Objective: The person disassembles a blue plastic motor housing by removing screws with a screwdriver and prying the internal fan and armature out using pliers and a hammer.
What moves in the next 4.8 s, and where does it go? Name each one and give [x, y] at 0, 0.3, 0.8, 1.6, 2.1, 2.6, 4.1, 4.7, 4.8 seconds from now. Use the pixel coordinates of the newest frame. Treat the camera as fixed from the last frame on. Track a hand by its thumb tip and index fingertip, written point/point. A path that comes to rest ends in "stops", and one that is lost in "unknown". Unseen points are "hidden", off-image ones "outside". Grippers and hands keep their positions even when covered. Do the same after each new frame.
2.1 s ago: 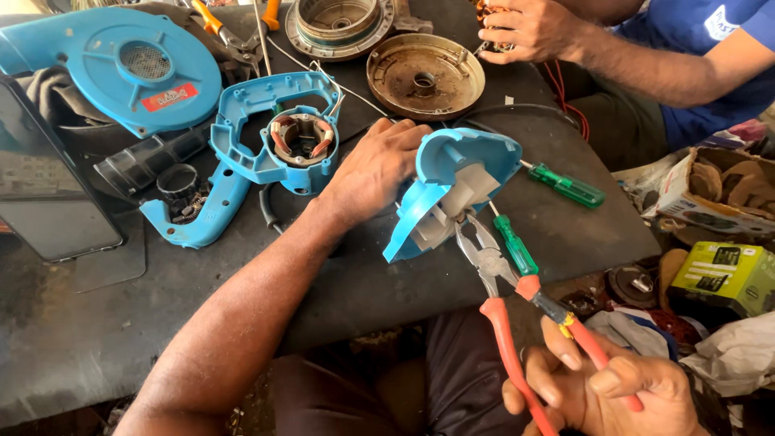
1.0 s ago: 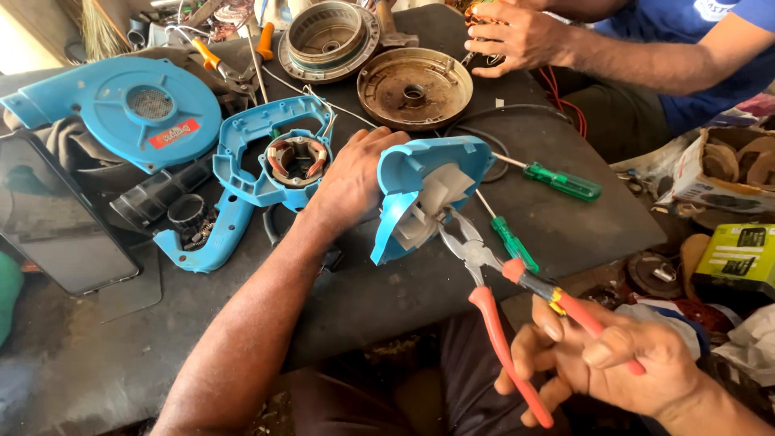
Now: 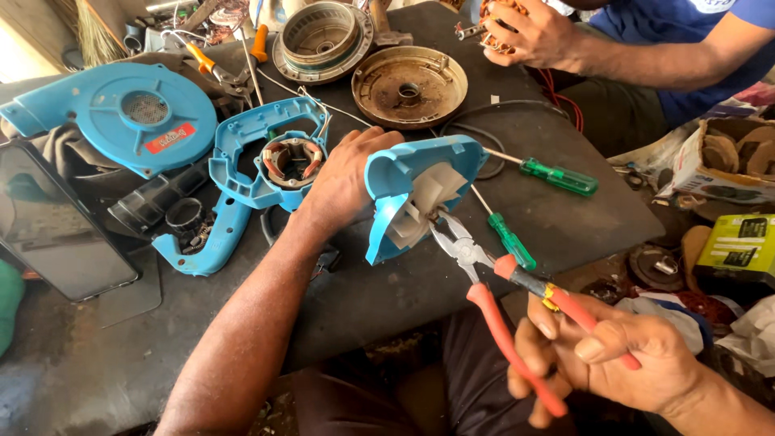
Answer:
blue blower housing with white fan: [420, 196] [422, 194] [423, 185] [447, 167] [429, 168] [414, 155] [390, 147] [407, 152] [408, 151]
red-handled pliers: [496, 279] [516, 254] [549, 206] [543, 205] [565, 229] [553, 207] [463, 209] [549, 248] [455, 209]
left hand: [400, 189]/[401, 165] [397, 194]/[402, 158] [399, 193]/[404, 159] [420, 210]/[420, 180] [442, 229]/[402, 156] [428, 210]/[385, 110] [399, 202]/[366, 104] [409, 211]/[377, 113] [402, 209]/[377, 119]
right hand: [596, 344]/[521, 300] [553, 308]/[542, 290] [571, 253]/[575, 214] [551, 237]/[557, 195] [564, 279]/[585, 208] [491, 270]/[534, 190] [477, 263]/[483, 202] [480, 259]/[475, 207] [478, 262]/[462, 208]

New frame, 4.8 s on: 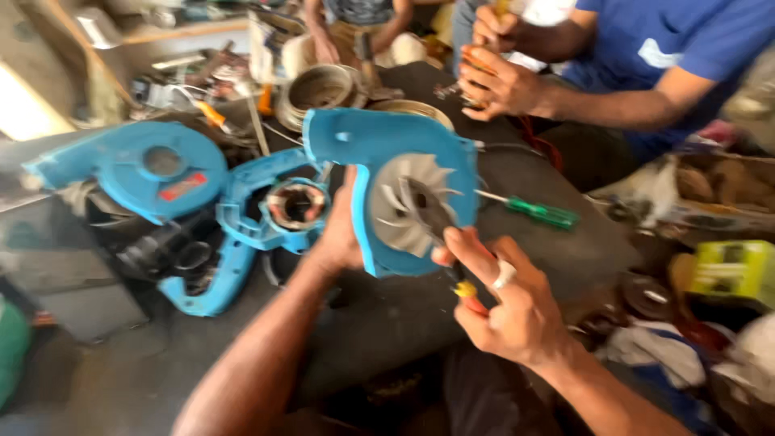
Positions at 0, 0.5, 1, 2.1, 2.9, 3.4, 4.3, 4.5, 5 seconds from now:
blue blower housing with white fan: [406, 195] [400, 192] [419, 206] [434, 221] [432, 218] [428, 221] [412, 183] [418, 186] [440, 212]
red-handled pliers: [451, 248] [448, 256] [531, 270] [519, 281] [517, 285] [541, 268] [532, 245] stops
left hand: [401, 248]/[377, 166] [404, 226]/[372, 145] [404, 249]/[399, 168] [396, 258]/[437, 179] [393, 207]/[401, 194] [393, 219]/[404, 198] [420, 222]/[412, 213] [425, 229]/[410, 186] [409, 249]/[417, 201]
right hand: [472, 297]/[456, 248] [469, 301]/[462, 251] [552, 325]/[551, 296] [558, 335]/[545, 305] [561, 348]/[533, 296] [583, 325]/[569, 289] [490, 297]/[492, 263] [492, 294]/[499, 260] [485, 278]/[497, 190]

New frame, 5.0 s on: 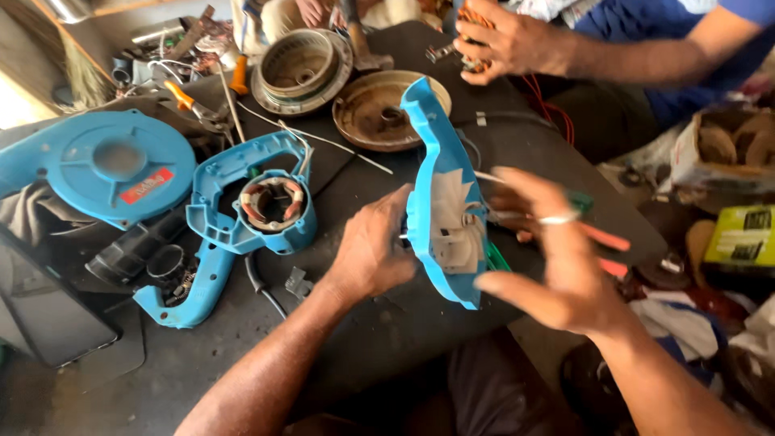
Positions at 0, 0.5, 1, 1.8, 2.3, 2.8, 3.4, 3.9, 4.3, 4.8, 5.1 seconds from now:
blue blower housing with white fan: [443, 206] [446, 220] [446, 226] [442, 236] [448, 232] [425, 195] [393, 165] [410, 182] [414, 192] [415, 187] [397, 182]
hammer with taped wooden handle: [356, 34] [356, 34] [356, 34] [356, 34] [356, 34] [363, 35] outside [539, 267] [532, 303] [546, 308] [503, 279]
left hand: [410, 248]/[417, 195] [416, 264]/[422, 209] [405, 260]/[421, 219] [401, 269]/[419, 214] [413, 277]/[428, 212] [393, 232]/[404, 195] [396, 220]/[379, 148] [415, 239]/[396, 142] [420, 243]/[402, 152] [418, 244]/[388, 138] [412, 242]/[383, 146]
right hand: [494, 286]/[507, 184] [442, 285]/[459, 190] [445, 300]/[464, 226] [453, 310]/[462, 244] [462, 83]/[456, 55] [400, 50]/[359, 43] [441, 6]/outside [567, 270]/[530, 250] [537, 278]/[514, 265] [564, 302]/[529, 287] [532, 286]/[514, 282]

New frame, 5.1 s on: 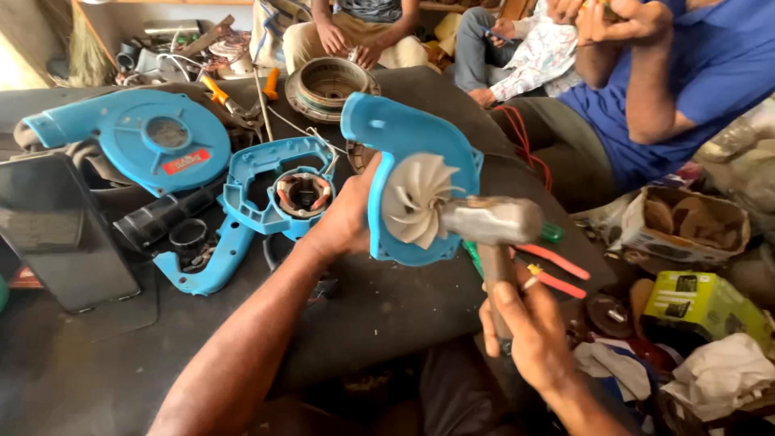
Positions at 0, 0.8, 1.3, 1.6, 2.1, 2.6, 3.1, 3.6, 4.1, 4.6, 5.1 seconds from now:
blue blower housing with white fan: [414, 188] [433, 199] [411, 215] [418, 206] [432, 217] [449, 224] [446, 229] [445, 230] [452, 234] [431, 195] [403, 162]
red-handled pliers: [528, 260] [528, 260] [528, 260] [528, 260] [531, 257] [509, 321] [514, 307] [521, 306] [510, 319] [545, 271] [539, 255]
hammer with taped wooden handle: [499, 276] [506, 285] [516, 155] [499, 131] [515, 160] stops
left hand: [417, 242]/[409, 155] [410, 243]/[396, 157] [384, 255]/[404, 171] [382, 247]/[401, 165] [393, 240]/[433, 181] [413, 251]/[451, 189] [411, 247]/[453, 186] [406, 257]/[451, 193] [418, 258]/[459, 199] [395, 227]/[417, 166] [397, 179]/[374, 140]
right hand: [515, 293]/[497, 292] [513, 293]/[495, 285] [504, 157]/[525, 146] [486, 136]/[491, 115] [540, 286]/[556, 270] [560, 383]/[517, 324] [558, 361]/[526, 325] [561, 357]/[537, 331] [575, 349]/[542, 350] [555, 315]/[555, 282] [403, 352]/[422, 281]

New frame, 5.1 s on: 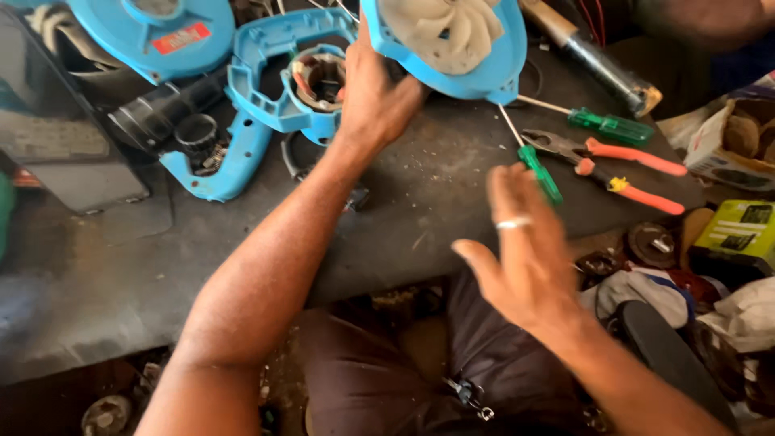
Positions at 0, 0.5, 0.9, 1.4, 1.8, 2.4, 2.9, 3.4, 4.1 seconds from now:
blue blower housing with white fan: [443, 30] outside [475, 88] [473, 99] [466, 97] [461, 93] [461, 94] [467, 95] [481, 78]
left hand: [434, 55]/outside [447, 55]/outside [431, 133]/[451, 42] [425, 142]/[451, 63] [425, 138]/[446, 52] [421, 131]/[446, 44] [426, 130]/[447, 46] [423, 132]/[454, 42] [429, 126]/[468, 39]
right hand: [437, 263]/[463, 184] [440, 194]/[452, 142] [520, 101]/[523, 86] [504, 118]/[506, 104] [494, 111]/[500, 101] [485, 116]/[491, 94] [488, 114]/[492, 96] [498, 106]/[503, 94] [527, 104]/[528, 96]

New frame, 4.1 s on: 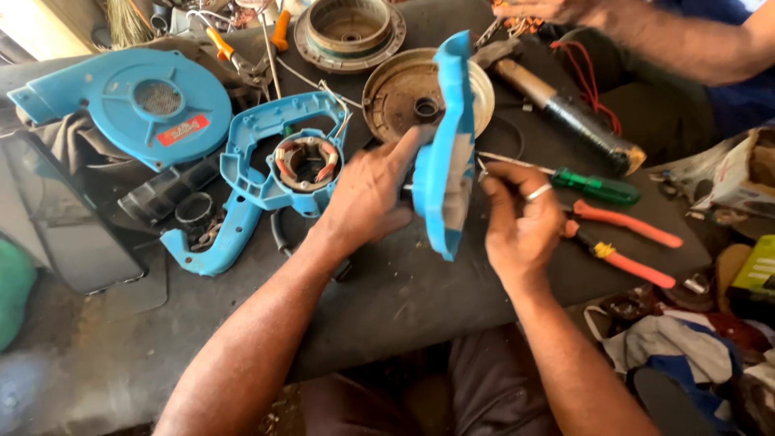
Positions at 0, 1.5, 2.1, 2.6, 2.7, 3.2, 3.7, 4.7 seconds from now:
blue blower housing with white fan: [447, 160] [427, 133] [281, 67] [270, 59] [270, 68] [183, 67] [55, 63] [165, 95]
small metal nut: [482, 173] [444, 217] [434, 207] [427, 200] [427, 200] [426, 202] hidden hidden
left hand: [404, 204]/[429, 128] [372, 145]/[404, 85] [267, 63]/[230, 50] [246, 56]/[212, 46] [240, 59]/[216, 55] [140, 65]/[112, 56] [111, 74]/[48, 41] [210, 95]/[179, 76]
right hand: [494, 180]/[493, 173] [451, 218]/[452, 203] [432, 186]/[433, 176] [429, 183]/[421, 168] [423, 177]/[409, 162] [438, 199]/[424, 199] [414, 212]/[413, 197] [367, 350]/[359, 323]

